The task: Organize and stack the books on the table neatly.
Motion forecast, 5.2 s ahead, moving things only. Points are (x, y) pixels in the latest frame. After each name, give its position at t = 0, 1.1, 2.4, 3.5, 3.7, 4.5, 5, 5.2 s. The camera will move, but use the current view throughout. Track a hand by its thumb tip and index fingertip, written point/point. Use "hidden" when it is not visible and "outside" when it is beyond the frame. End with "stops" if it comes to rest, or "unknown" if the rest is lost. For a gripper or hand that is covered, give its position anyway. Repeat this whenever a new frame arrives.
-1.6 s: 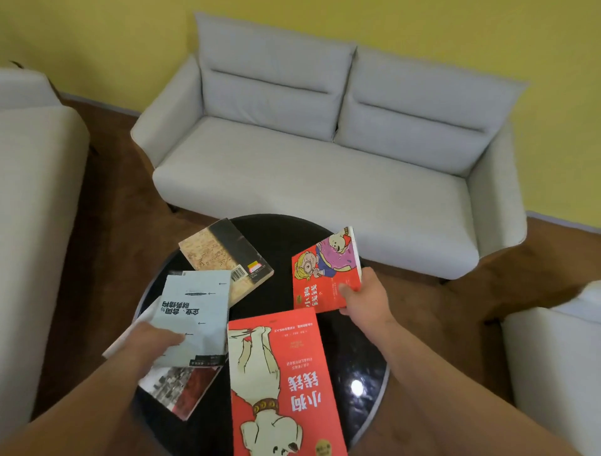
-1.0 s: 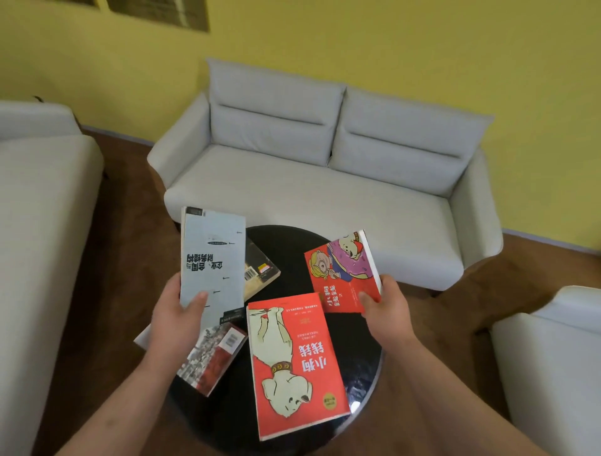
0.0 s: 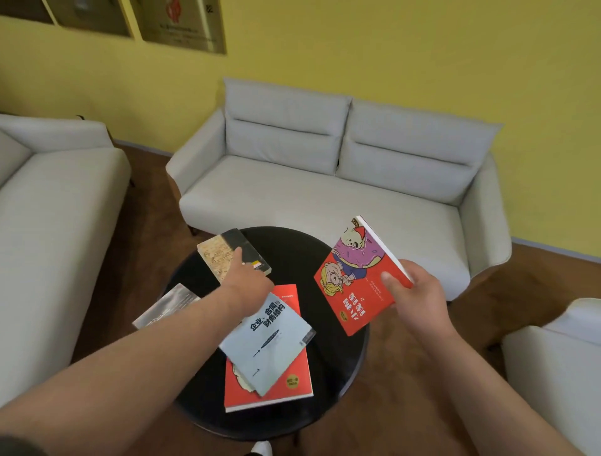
light blue book: (267, 342) (240, 347) hidden hidden hidden hidden hidden hidden
red book with cartoon girl and donut: (362, 275) (283, 326) (283, 365) stops
gray book with cityscape cover: (174, 313) (174, 313) (181, 323) (182, 335) (182, 332) (186, 304) (173, 262) (217, 300)
black and orange book with tan back: (231, 256) (231, 256) (231, 256) (228, 259) (231, 259) (241, 253) (277, 206) (305, 219)
left hand: (254, 300)/(266, 291) (238, 317)/(228, 309) (190, 339)/(177, 350) (179, 348)/(157, 374) (172, 348)/(152, 364) (182, 317)/(178, 310) (163, 282)/(164, 269) (200, 312)/(204, 296)
right hand: (384, 269)/(388, 265) (293, 305)/(301, 296) (247, 293)/(254, 292) (239, 263)/(245, 267) (241, 260)/(245, 264) (250, 253)/(254, 254) (296, 213)/(296, 214) (323, 227)/(322, 228)

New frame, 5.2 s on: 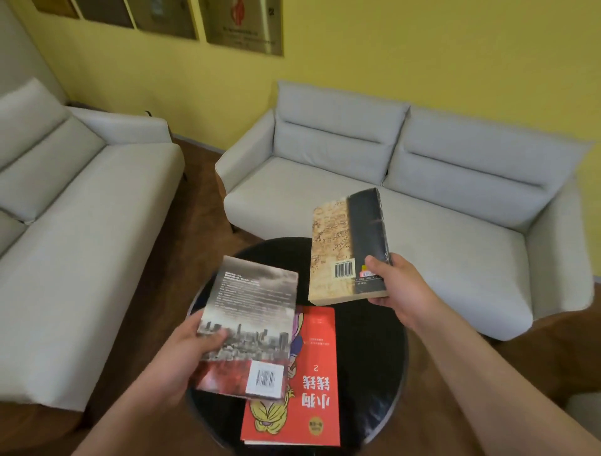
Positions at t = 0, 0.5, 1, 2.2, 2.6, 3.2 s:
red book with white dog cover: (289, 443) (289, 443) (289, 443) (291, 442) (290, 441) (271, 444)
gray book with cityscape cover: (248, 327) (295, 380) outside hidden hidden hidden
black and orange book with tan back: (349, 247) (369, 327) (322, 345) (294, 367) stops
left hand: (230, 335)/(235, 318) (285, 363)/(259, 338) (311, 331)/(312, 313) (264, 322)/(275, 311) (272, 331)/(263, 306) (270, 341)/(269, 329)
right hand: (369, 259)/(368, 258) (386, 337)/(381, 327) (327, 417)/(322, 372) (326, 333)/(321, 328) (321, 329)/(322, 319) (321, 344)/(321, 346)

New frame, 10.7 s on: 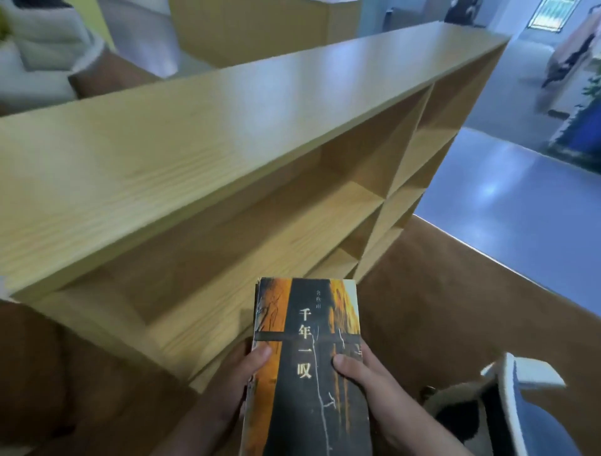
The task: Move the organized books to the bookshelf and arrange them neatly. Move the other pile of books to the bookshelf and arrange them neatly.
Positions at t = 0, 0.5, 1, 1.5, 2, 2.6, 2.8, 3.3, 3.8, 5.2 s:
light blue book: hidden hidden (182, 293) (181, 297) (192, 304) (171, 284) (168, 289) (156, 283) (154, 275) (155, 282)
red book with cartoon girl and donut: hidden hidden hidden (191, 297) (201, 302) (180, 280) (176, 285) (165, 279) (162, 271) (165, 278)
red book with white dog cover: hidden hidden hidden (171, 297) (182, 306) (160, 288) (158, 292) (146, 286) (144, 279) (147, 288)
gray book with cityscape cover: hidden hidden hidden (200, 296) (211, 300) (188, 276) (185, 281) (173, 275) (170, 266) (172, 273)
black and orange book with tan back: (307, 367) (302, 332) (244, 298) (225, 283) (223, 291) (198, 268) (194, 272) (184, 267) (181, 258) (183, 267)
left hand: (280, 355)/(290, 352) (261, 333)/(257, 333) (231, 314)/(191, 283) (233, 312)/(156, 301) (215, 312)/(144, 302) (197, 300)/(131, 306) (222, 320)/(164, 310) (193, 306)/(151, 293) (198, 305)/(160, 296) outside
right hand: (334, 364)/(327, 332) (308, 315)/(291, 291) (266, 285)/(246, 267) (242, 268)/(233, 257) (217, 343)/(214, 284) (192, 306)/(182, 278) (191, 307)/(181, 274) (177, 306)/(175, 262) (181, 297)/(168, 252) outside

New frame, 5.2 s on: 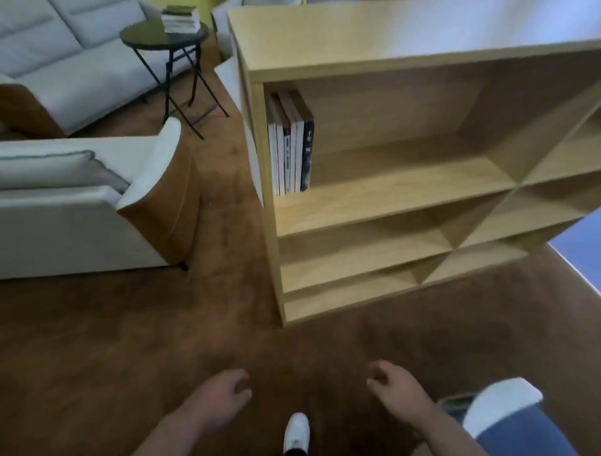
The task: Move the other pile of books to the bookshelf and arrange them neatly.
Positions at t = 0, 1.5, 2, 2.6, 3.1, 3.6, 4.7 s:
left hand: (250, 385)/(246, 367) outside (21, 436)/(33, 421) (41, 281)/(52, 277) (95, 204)/(103, 204) (151, 147)/(154, 152) (177, 77)/(178, 84)
right hand: (367, 379)/(366, 366) outside (159, 380)/(173, 365) (149, 268)/(163, 265) (164, 206)/(174, 208) (207, 154)/(213, 158) (224, 71)/(226, 77)

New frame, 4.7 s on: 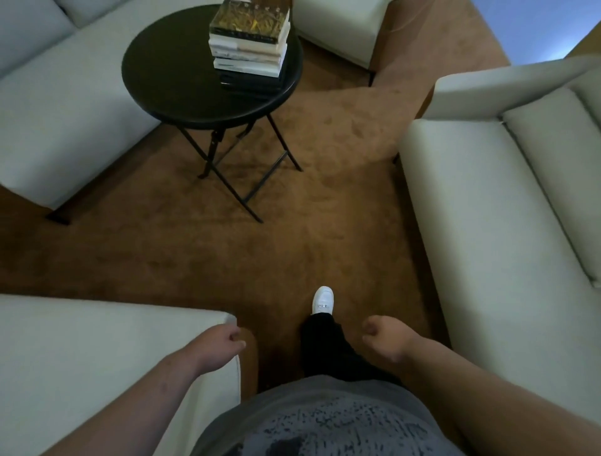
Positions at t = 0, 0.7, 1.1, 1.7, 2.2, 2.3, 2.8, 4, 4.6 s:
stack of books with yellow-patterned top cover: (250, 42) (250, 42) (250, 42) (254, 47) (257, 53) (258, 53) (293, 54) (245, 103) (317, 271)
left hand: (245, 335)/(243, 326) (248, 174)/(245, 176) (236, 102)/(234, 108) (240, 15)/(244, 63) (240, 18)/(245, 55) (242, 16)/(246, 57) (280, 34)/(281, 58) (244, 84)/(249, 111) (397, 223)/(343, 285)
right hand: (365, 329)/(363, 324) (349, 167)/(350, 168) (316, 90)/(317, 94) (259, 0)/(264, 14) (249, 17)/(251, 29) (251, 17)/(252, 29) (287, 4)/(285, 37) (236, 52)/(222, 79) (299, 255)/(292, 276)

